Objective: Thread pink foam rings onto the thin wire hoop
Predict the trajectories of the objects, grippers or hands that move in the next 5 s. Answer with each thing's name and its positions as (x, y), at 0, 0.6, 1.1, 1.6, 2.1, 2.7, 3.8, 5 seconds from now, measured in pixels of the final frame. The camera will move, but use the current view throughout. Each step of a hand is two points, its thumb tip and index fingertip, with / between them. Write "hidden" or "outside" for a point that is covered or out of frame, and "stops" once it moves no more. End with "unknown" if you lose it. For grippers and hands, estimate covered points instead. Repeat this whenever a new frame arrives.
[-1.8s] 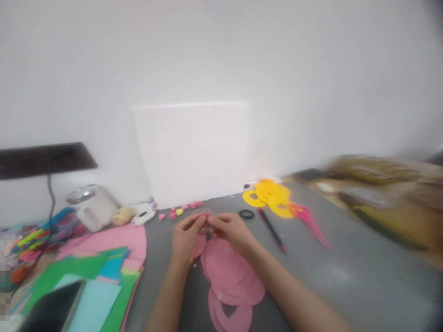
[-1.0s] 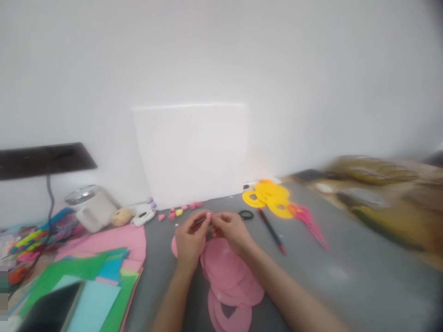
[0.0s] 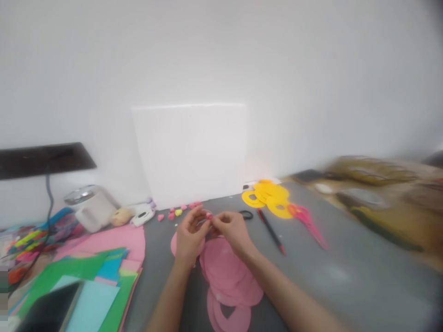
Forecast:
left hand: (211, 220)/(204, 207) (210, 221)/(205, 206) (209, 219)/(206, 207) (209, 218)/(206, 211) (209, 220)/(207, 213) (211, 222)/(208, 210) (211, 221)/(211, 218) (210, 221)/(212, 216)

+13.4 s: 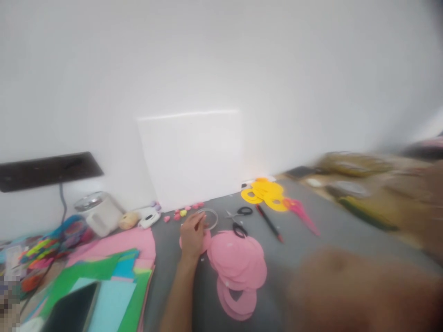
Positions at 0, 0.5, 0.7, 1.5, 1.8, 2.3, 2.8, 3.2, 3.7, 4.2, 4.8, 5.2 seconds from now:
thin hoop-like tape roll: (209, 219) (209, 219) (209, 219) (212, 214) (212, 211) stops
black-handled scissors: (237, 219) (237, 219) (237, 219) (234, 202) (239, 215) (230, 214) stops
left hand: (203, 217)/(206, 214) (205, 217)/(208, 215) (203, 216)/(205, 215) (199, 214)/(197, 210) (200, 213)/(197, 209) (203, 213)/(200, 210) stops

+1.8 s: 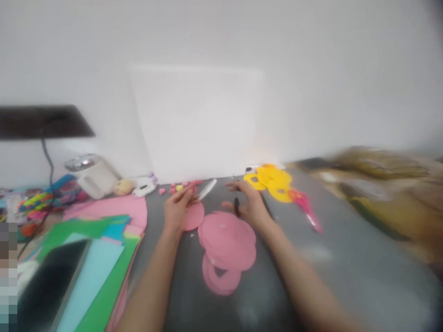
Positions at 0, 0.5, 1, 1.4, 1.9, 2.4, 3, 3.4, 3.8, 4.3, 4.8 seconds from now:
small rolled pink paper flower: (191, 190) (194, 189) (196, 191) (196, 190) (196, 190) (196, 190) (196, 190) (196, 190) (196, 190) (198, 191) (204, 193)
thin hoop-like tape roll: (207, 190) (208, 189) (209, 188) (209, 188) (209, 188) (208, 187) (207, 188) (207, 187) (206, 188) (207, 190) (214, 199)
black-handled scissors: (236, 197) (226, 195) (226, 194) (226, 193) (226, 194) (226, 193) (224, 194) (224, 194) (224, 195) (236, 188) (228, 198)
left hand: (194, 190)/(192, 186) (197, 190)/(195, 186) (199, 190)/(198, 187) (198, 190)/(197, 187) (199, 190)/(197, 187) (199, 190)/(197, 187) (198, 190)/(196, 187) (198, 190)/(197, 187) (198, 190)/(196, 187) (201, 191)/(199, 189) (204, 192)/(203, 189)
right hand: (225, 202)/(227, 185) (228, 202)/(223, 187) (232, 200)/(224, 187) (234, 200)/(224, 187) (235, 201)/(224, 187) (234, 201)/(223, 189) (230, 202)/(220, 189) (230, 203)/(221, 190) (234, 204)/(222, 193) (234, 198)/(230, 187) (235, 206)/(222, 189)

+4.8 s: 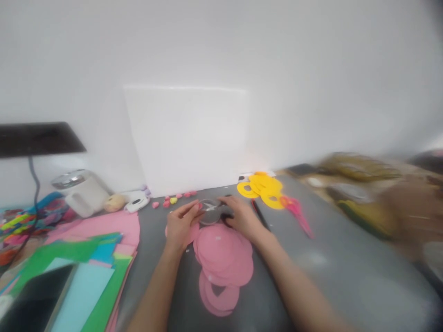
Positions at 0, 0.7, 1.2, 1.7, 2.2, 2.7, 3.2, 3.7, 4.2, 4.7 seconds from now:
small rolled pink paper flower: (199, 206) (202, 207) (202, 207) (204, 207) (205, 208) stops
black-handled scissors: (223, 210) (225, 200) stops
left hand: (199, 205)/(198, 201) (203, 206)/(201, 203) (203, 207)/(202, 203) (204, 208)/(204, 204) (206, 208)/(205, 204) (208, 210)/(209, 206) stops
right hand: (231, 217)/(218, 200) (219, 208)/(215, 209) (215, 213)/(208, 214) (215, 211)/(213, 214) (225, 197)/(224, 201) (220, 204)/(219, 206) (216, 212)/(214, 215) stops

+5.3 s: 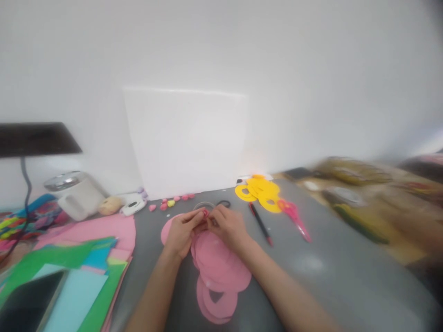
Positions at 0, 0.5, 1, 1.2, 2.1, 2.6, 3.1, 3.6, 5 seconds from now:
left hand: (205, 214)/(205, 211) (201, 211)/(201, 207) (206, 214)/(207, 207) (205, 212)/(205, 206) (206, 214)/(206, 209) (200, 211)/(201, 206) (197, 208)/(200, 207) (201, 212)/(203, 212) (206, 214)/(210, 211)

